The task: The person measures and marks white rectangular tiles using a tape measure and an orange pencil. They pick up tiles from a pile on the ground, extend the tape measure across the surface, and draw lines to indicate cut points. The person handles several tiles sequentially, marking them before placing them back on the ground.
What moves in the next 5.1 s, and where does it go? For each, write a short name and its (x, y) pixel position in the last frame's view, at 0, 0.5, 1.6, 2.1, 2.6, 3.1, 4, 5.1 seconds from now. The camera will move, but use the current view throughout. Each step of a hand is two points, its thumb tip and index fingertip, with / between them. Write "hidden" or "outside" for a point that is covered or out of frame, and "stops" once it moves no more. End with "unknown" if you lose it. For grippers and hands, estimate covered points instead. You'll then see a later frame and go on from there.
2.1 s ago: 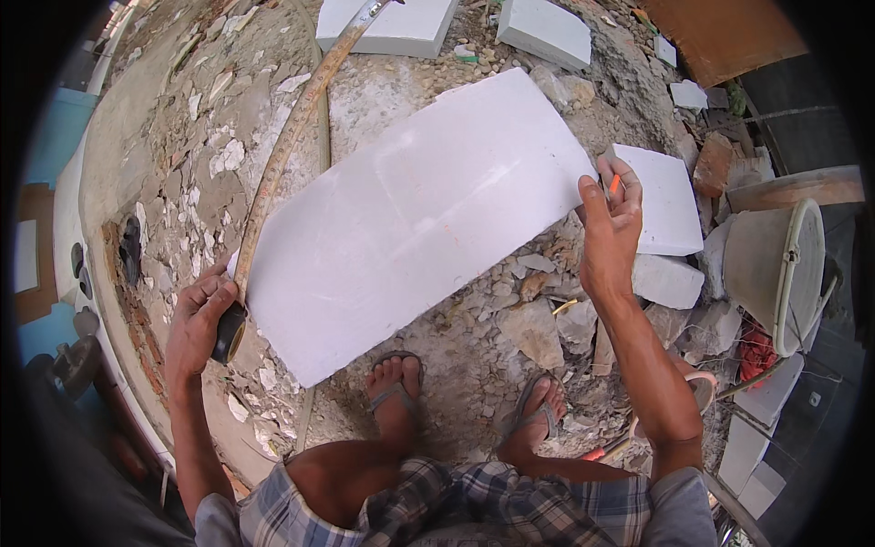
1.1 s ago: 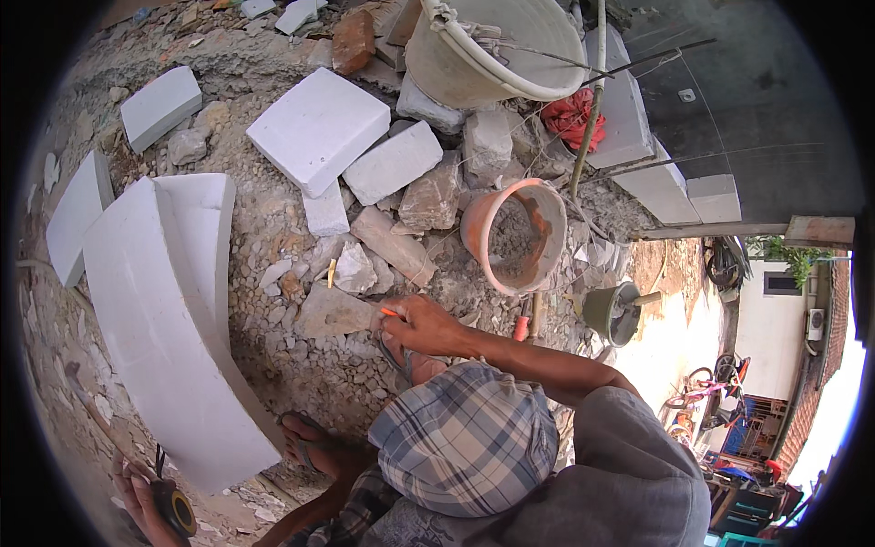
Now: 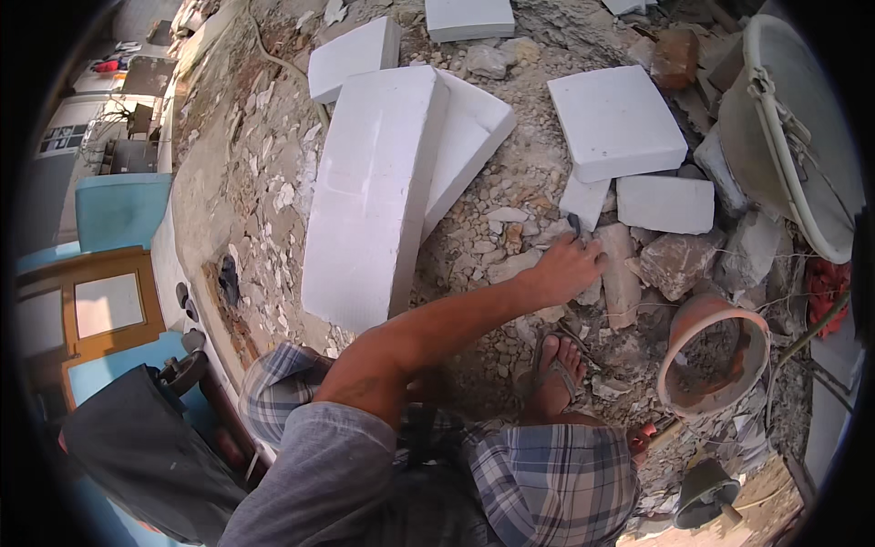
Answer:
large white rectangular block: (372, 196) (372, 196) (319, 242) (345, 223) (353, 215) (285, 202) (344, 250) (352, 250)
black and yellow tape measure: hidden hidden (543, 277) (543, 277) (543, 277) (543, 277) hidden (443, 335)
orange pencil: hidden hidden (438, 288) (493, 217) (483, 220) (372, 82) (460, 185) (475, 312)
left hand: (583, 274)/(595, 260) (566, 295)/(576, 274) (321, 307)/(332, 302) (283, 166)/(277, 159) (317, 119)/(326, 143) (225, 237)/(249, 218) (273, 197)/(294, 213) (368, 350)/(397, 288)
right hand: (633, 417)/(636, 423) (591, 340)/(583, 360) (394, 299)/(418, 279) (454, 229)/(476, 230) (436, 235)/(472, 236) (378, 149)/(386, 91) (423, 220)/(471, 185) (467, 370)/(460, 296)

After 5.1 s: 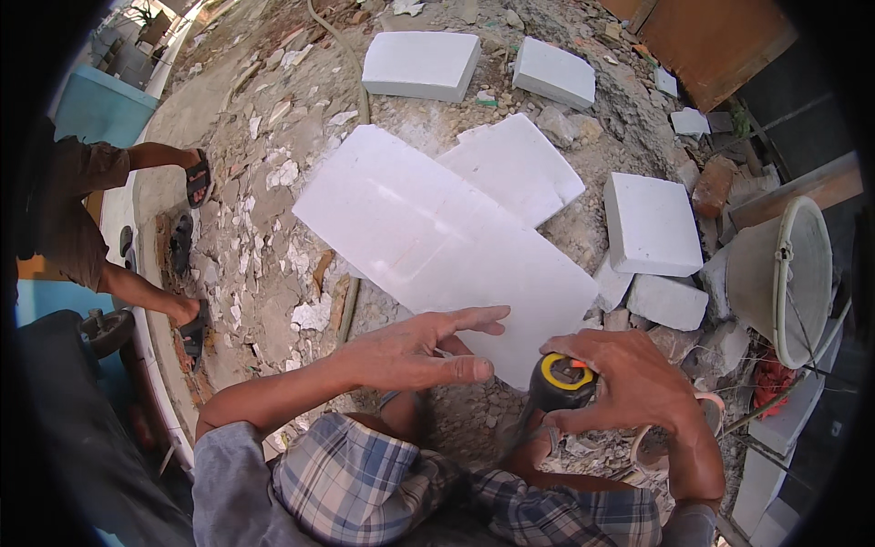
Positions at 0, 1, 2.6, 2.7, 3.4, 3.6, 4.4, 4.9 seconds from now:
large white rectangular block: (437, 249) (437, 249) (437, 249) (437, 249) (446, 254) (443, 252) (427, 274) (427, 270)
black and yellow tape measure: (562, 380) (378, 392) (346, 407) (351, 406) (310, 327) (308, 301) (289, 240) (284, 303)
orange pencil: (577, 364) (587, 230) (547, 209) (548, 208) (605, 248) (584, 257) (531, 320) (536, 318)
left hand: (486, 377)/(494, 311) (409, 375)/(409, 380) (375, 393)/(371, 415) (377, 391)/(373, 414) (309, 285)/(325, 300) (303, 255)/(320, 267) (288, 198)/(301, 208) (279, 264)/(294, 273)
right hand: (557, 415)/(559, 343) (556, 251)/(552, 234) (512, 218)/(513, 196) (512, 218)/(513, 195) (573, 244)/(579, 253) (551, 259)/(561, 274) (504, 329)/(516, 313) (506, 323)/(513, 309)

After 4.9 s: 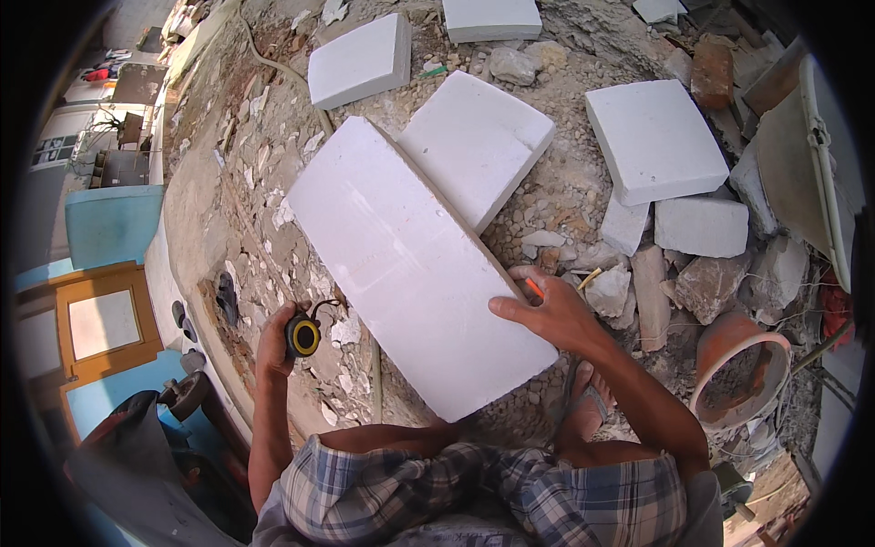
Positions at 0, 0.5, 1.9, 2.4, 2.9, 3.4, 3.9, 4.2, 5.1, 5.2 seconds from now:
large white rectangular block: (413, 269) (413, 269) (428, 242) (429, 244) (416, 266) (391, 273) (475, 195) (450, 211) (469, 216) (476, 222)
black and yellow tape measure: (302, 336) (337, 367) (419, 334) (399, 334) (343, 339) (327, 309) (350, 197) (337, 318) (356, 354) (358, 358)
orange pencil: (535, 289) (540, 291) (556, 231) (549, 263) (540, 298) (511, 342) (594, 301) (513, 331) (474, 142) (467, 119)
left hand: (288, 304)/(306, 306) (317, 334)/(333, 336) (436, 341)/(417, 316) (406, 337)/(395, 315) (321, 307)/(341, 300) (323, 269)/(342, 276) (360, 160)/(369, 149) (351, 298)/(367, 276) (472, 398)/(473, 368) (455, 393)/(460, 358)
right hand: (492, 307)/(515, 282) (497, 305)/(519, 279) (514, 252)/(541, 246) (515, 252)/(532, 247) (492, 330)/(535, 295) (465, 392)/(499, 310) (521, 341)/(586, 264) (470, 371)/(530, 248) (480, 133)/(431, 160) (497, 123)/(424, 124)

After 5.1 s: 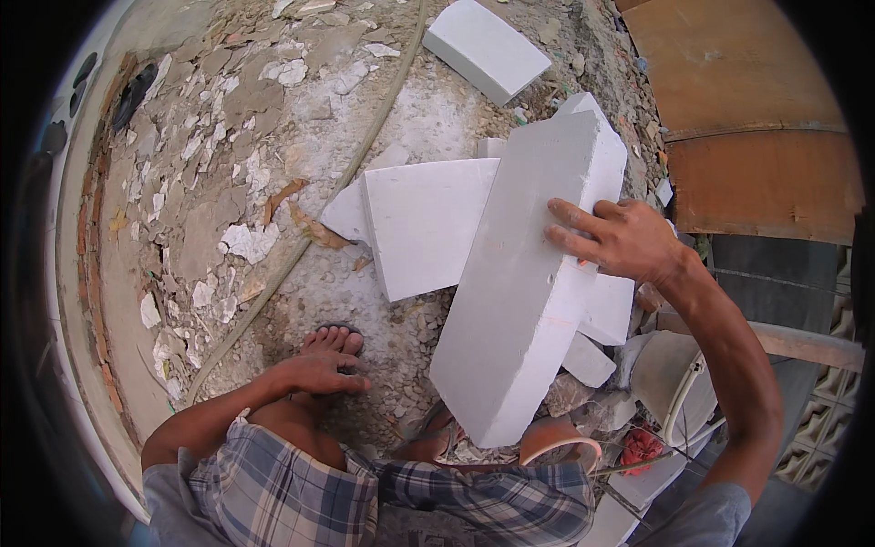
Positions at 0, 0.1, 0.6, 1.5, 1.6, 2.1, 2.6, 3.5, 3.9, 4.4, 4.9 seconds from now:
large white rectangular block: (530, 273) (523, 277) (500, 274) (408, 236) (413, 243) (409, 237) (423, 265) (422, 246) stops
black and yellow tape measure: (311, 295) (305, 300) (287, 315) (269, 189) (293, 185) (317, 245) (355, 303) (266, 335) (242, 318) (250, 304) (259, 305)
orange pencil: (586, 247) (592, 230) (603, 243) (504, 278) (504, 270) (499, 257) (468, 244) (528, 299) (565, 298) (536, 235) (498, 244)
left hand: (366, 390)/(363, 359) (364, 381)/(364, 346) (316, 317)/(318, 281) (296, 140)/(314, 147) (330, 141)/(340, 136) (356, 224)/(346, 170) (403, 289)/(397, 175) (292, 339)/(275, 343) (266, 316)/(250, 317) (276, 302)/(257, 304) (282, 304)/(265, 308)
right hand: (589, 244)/(559, 229) (596, 246)/(569, 202) (593, 307)/(596, 248) (462, 297)/(469, 277) (466, 280)/(465, 274) (468, 255)/(489, 260) (456, 281)/(459, 264) (511, 306)/(508, 290) (574, 272)/(538, 275) (520, 251)/(511, 245) (481, 260)/(473, 258)

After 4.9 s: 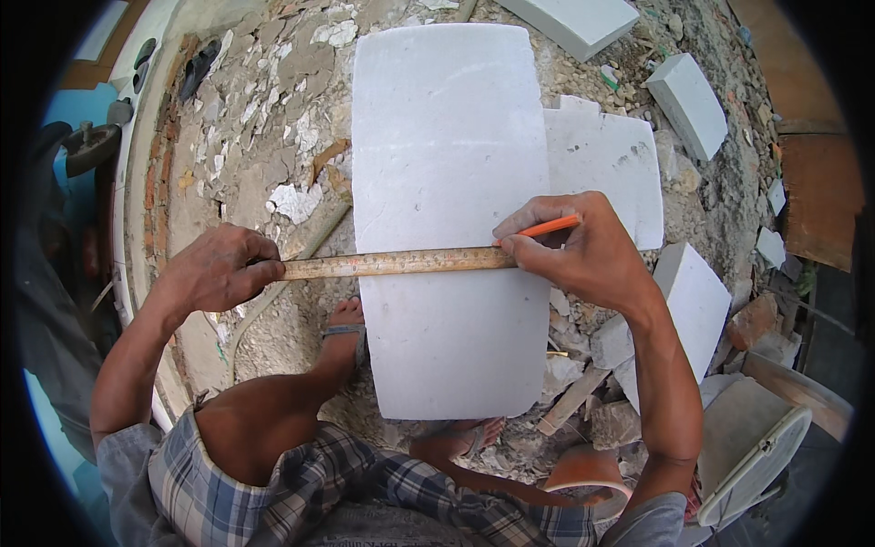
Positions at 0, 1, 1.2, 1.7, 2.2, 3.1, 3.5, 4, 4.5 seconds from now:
black and yellow tape measure: (256, 271) (262, 266) (246, 191) (249, 189) (251, 195) (251, 198) (253, 197) (250, 213) (248, 212)
orange pencil: (541, 228) (609, 179) (660, 132) (562, 103) (541, 123) (535, 128) (537, 131) (564, 126) (539, 148)
left hand: (276, 272)/(267, 274) (277, 262)/(266, 265) (271, 188)/(261, 195) (267, 184)/(259, 189) (269, 188)/(261, 194) (270, 189)/(260, 196) (271, 189)/(262, 195) (269, 210)/(266, 214) (268, 202)/(259, 210)
right hand: (512, 248)/(507, 243) (571, 180)/(560, 174) (629, 126)/(613, 120) (530, 116)/(527, 120) (512, 142)/(511, 147) (506, 146)/(502, 147) (505, 146)/(502, 146) (528, 141)/(522, 145) (510, 161)/(508, 165)

